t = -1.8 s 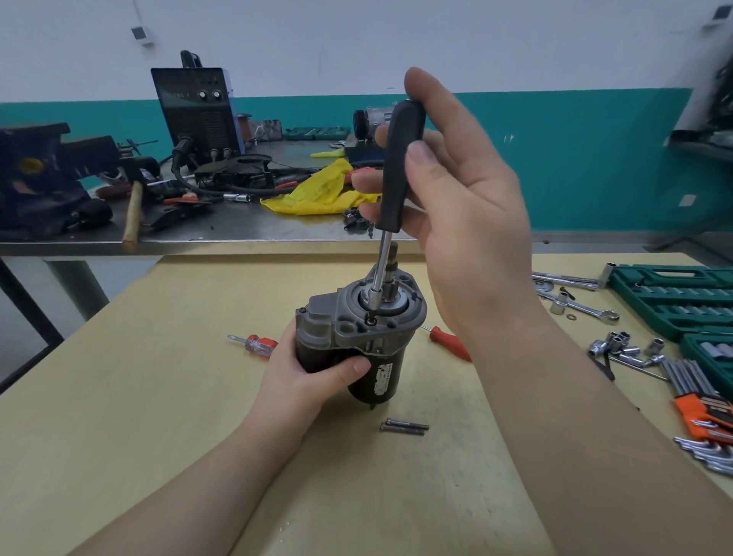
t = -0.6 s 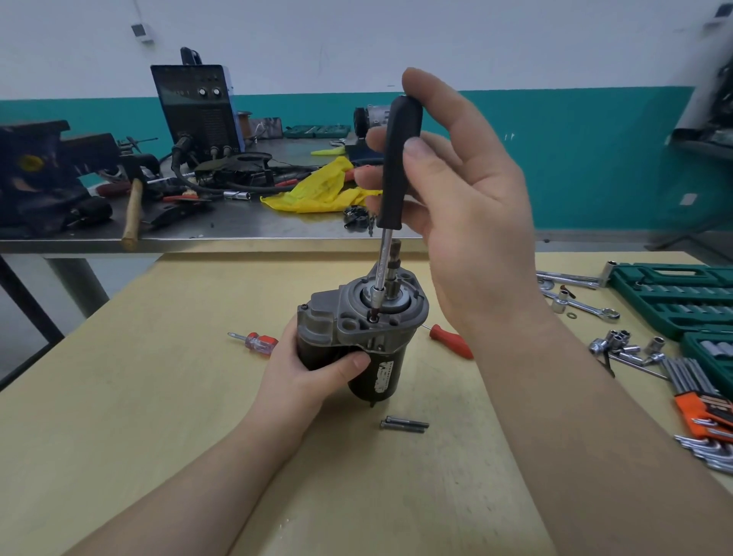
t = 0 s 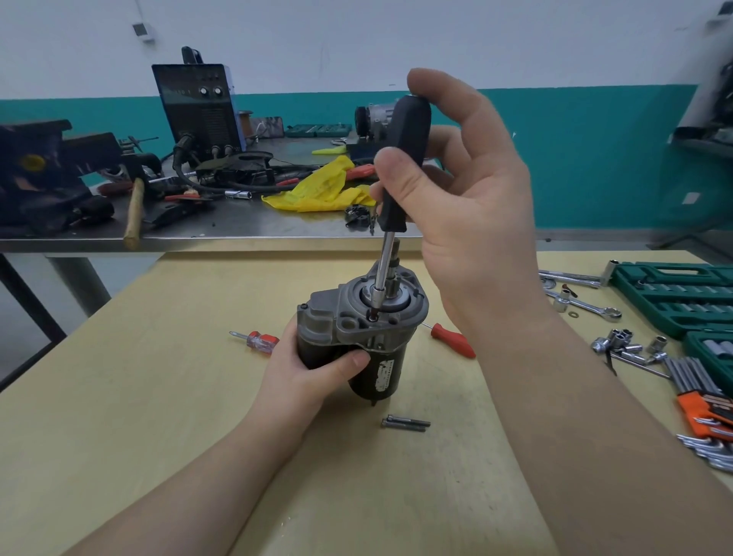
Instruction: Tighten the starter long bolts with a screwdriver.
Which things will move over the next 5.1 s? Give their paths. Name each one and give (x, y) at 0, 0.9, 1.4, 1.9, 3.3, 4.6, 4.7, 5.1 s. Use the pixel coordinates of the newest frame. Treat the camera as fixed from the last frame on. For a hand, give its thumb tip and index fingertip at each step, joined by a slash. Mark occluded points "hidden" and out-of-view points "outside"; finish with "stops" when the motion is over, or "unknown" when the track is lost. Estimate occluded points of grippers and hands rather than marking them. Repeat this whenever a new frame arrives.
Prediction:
right hand: (386, 152)/(413, 87) (402, 146)/(403, 94) (407, 148)/(405, 84) (394, 153)/(422, 97) (407, 149)/(408, 95) (394, 153)/(415, 95) (404, 144)/(409, 99) (403, 147)/(402, 95)

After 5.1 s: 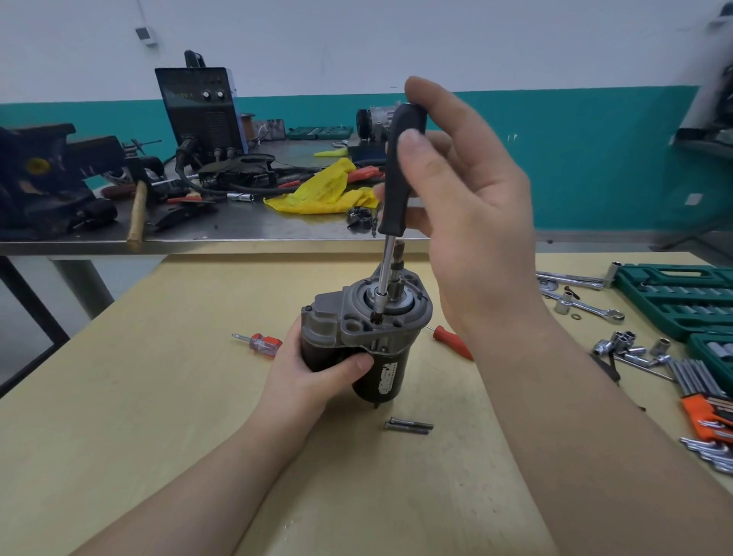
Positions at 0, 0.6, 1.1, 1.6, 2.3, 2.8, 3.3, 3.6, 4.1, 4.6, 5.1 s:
right hand: (406, 151)/(405, 99) (410, 161)/(412, 99) (394, 163)/(419, 93) (387, 158)/(409, 95) (395, 160)/(416, 96) (406, 151)/(410, 103) (421, 152)/(410, 106) (409, 149)/(413, 104) (421, 149)/(412, 102) (404, 156)/(414, 98) (394, 156)/(413, 99)

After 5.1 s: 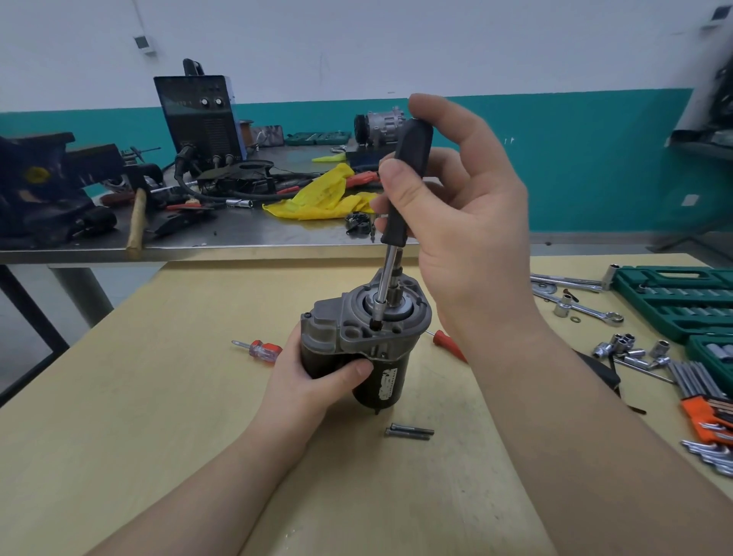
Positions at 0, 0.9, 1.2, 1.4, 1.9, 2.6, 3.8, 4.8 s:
right hand: (392, 165)/(410, 108) (396, 159)/(409, 111) (391, 163)/(410, 113) (411, 161)/(405, 119) (394, 166)/(407, 113) (410, 162)/(402, 117) (390, 166)/(398, 117) (390, 169)/(400, 125)

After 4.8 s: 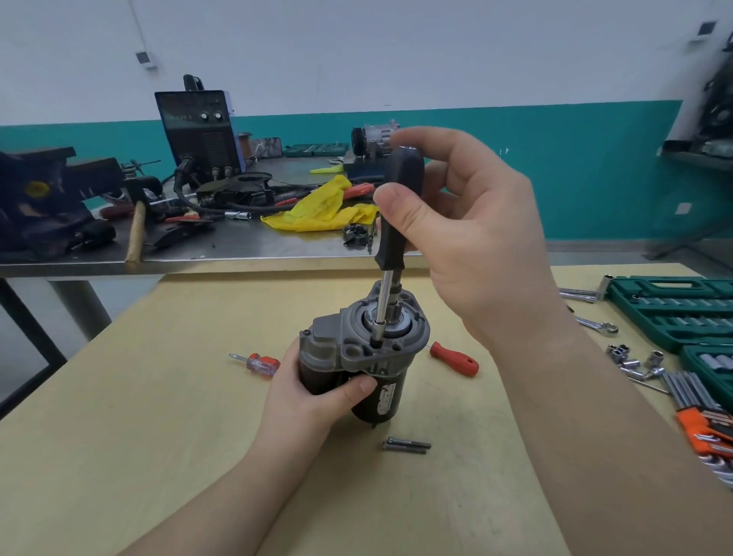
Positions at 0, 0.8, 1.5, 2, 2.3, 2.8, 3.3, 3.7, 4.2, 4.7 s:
starter motor: (368, 354) (367, 356) (362, 354) (361, 355) (358, 351) (364, 355) (355, 352) (347, 346) (343, 351) (337, 350)
black-handled screwdriver: (392, 245) (397, 250) (398, 250) (402, 227) (493, 205) (424, 295) (391, 295) (423, 287) (443, 376) (448, 397)
left hand: (377, 380)/(345, 331) (385, 386)/(328, 321) (384, 388)/(322, 329) (381, 386)/(325, 330) (375, 384)/(324, 328) (369, 376)/(322, 308) (406, 399)/(308, 307) (376, 389)/(313, 297) (374, 391)/(312, 300) (366, 392)/(301, 299)
right hand: (382, 190)/(392, 148) (377, 205)/(386, 182) (361, 247)/(373, 231) (381, 227)/(384, 227) (451, 197)/(453, 195) (371, 299)/(369, 291) (341, 286)/(361, 295) (360, 256)/(377, 274) (419, 348)/(418, 352) (403, 383)/(412, 376)

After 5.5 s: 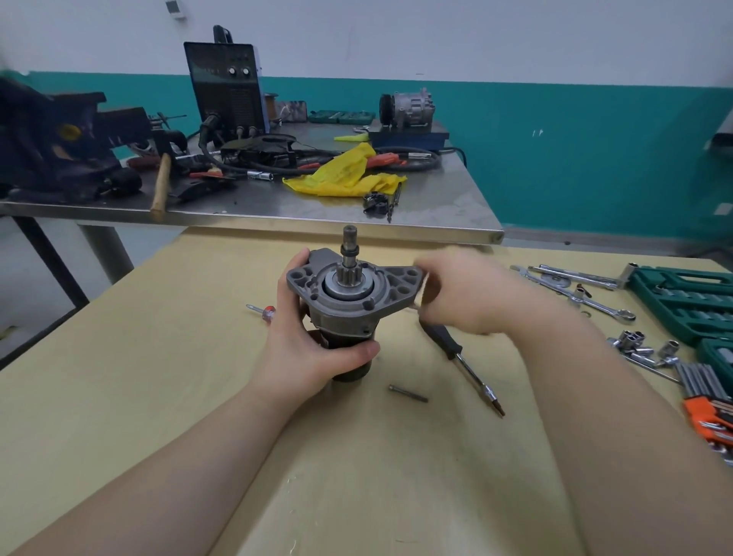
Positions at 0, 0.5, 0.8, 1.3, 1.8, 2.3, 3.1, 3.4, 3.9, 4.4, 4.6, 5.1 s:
black-handled screwdriver: (458, 357) (458, 357) (458, 357) (458, 357) (458, 357) (458, 357) (458, 357) (458, 357) (458, 357) (465, 351) (463, 350) (458, 287)
long steel bolt: (408, 322) (402, 249) (378, 252) (370, 249) (365, 271) (356, 287) (354, 286) (355, 286) (364, 294) stops
right hand: (425, 309)/(419, 301) (390, 265)/(387, 242) (376, 270)/(368, 258) (391, 244)/(384, 235) (365, 245)/(359, 207) (366, 264)/(348, 244) (358, 286)/(349, 274) (364, 286)/(356, 279) (437, 264)/(429, 269) (449, 340)/(465, 335) (446, 332)/(466, 335) (450, 261)/(460, 280)

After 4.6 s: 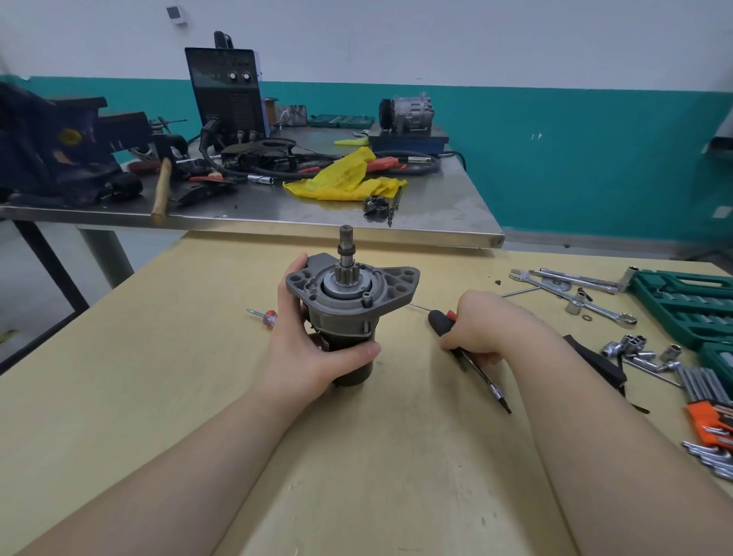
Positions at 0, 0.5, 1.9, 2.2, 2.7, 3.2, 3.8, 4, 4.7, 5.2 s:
black-handled screwdriver: (465, 354) (460, 292) (387, 154) (385, 163) (379, 155) (344, 144) (359, 161) (369, 168) (384, 153) (388, 153)
right hand: (447, 336)/(468, 339) (451, 265)/(462, 284) (405, 156)/(405, 169) (400, 166)/(400, 176) (381, 193)/(442, 51) (358, 163)/(358, 48) (356, 164)/(373, 46) (359, 147)/(377, 52) (351, 140)/(375, 57) (387, 147)/(382, 63)

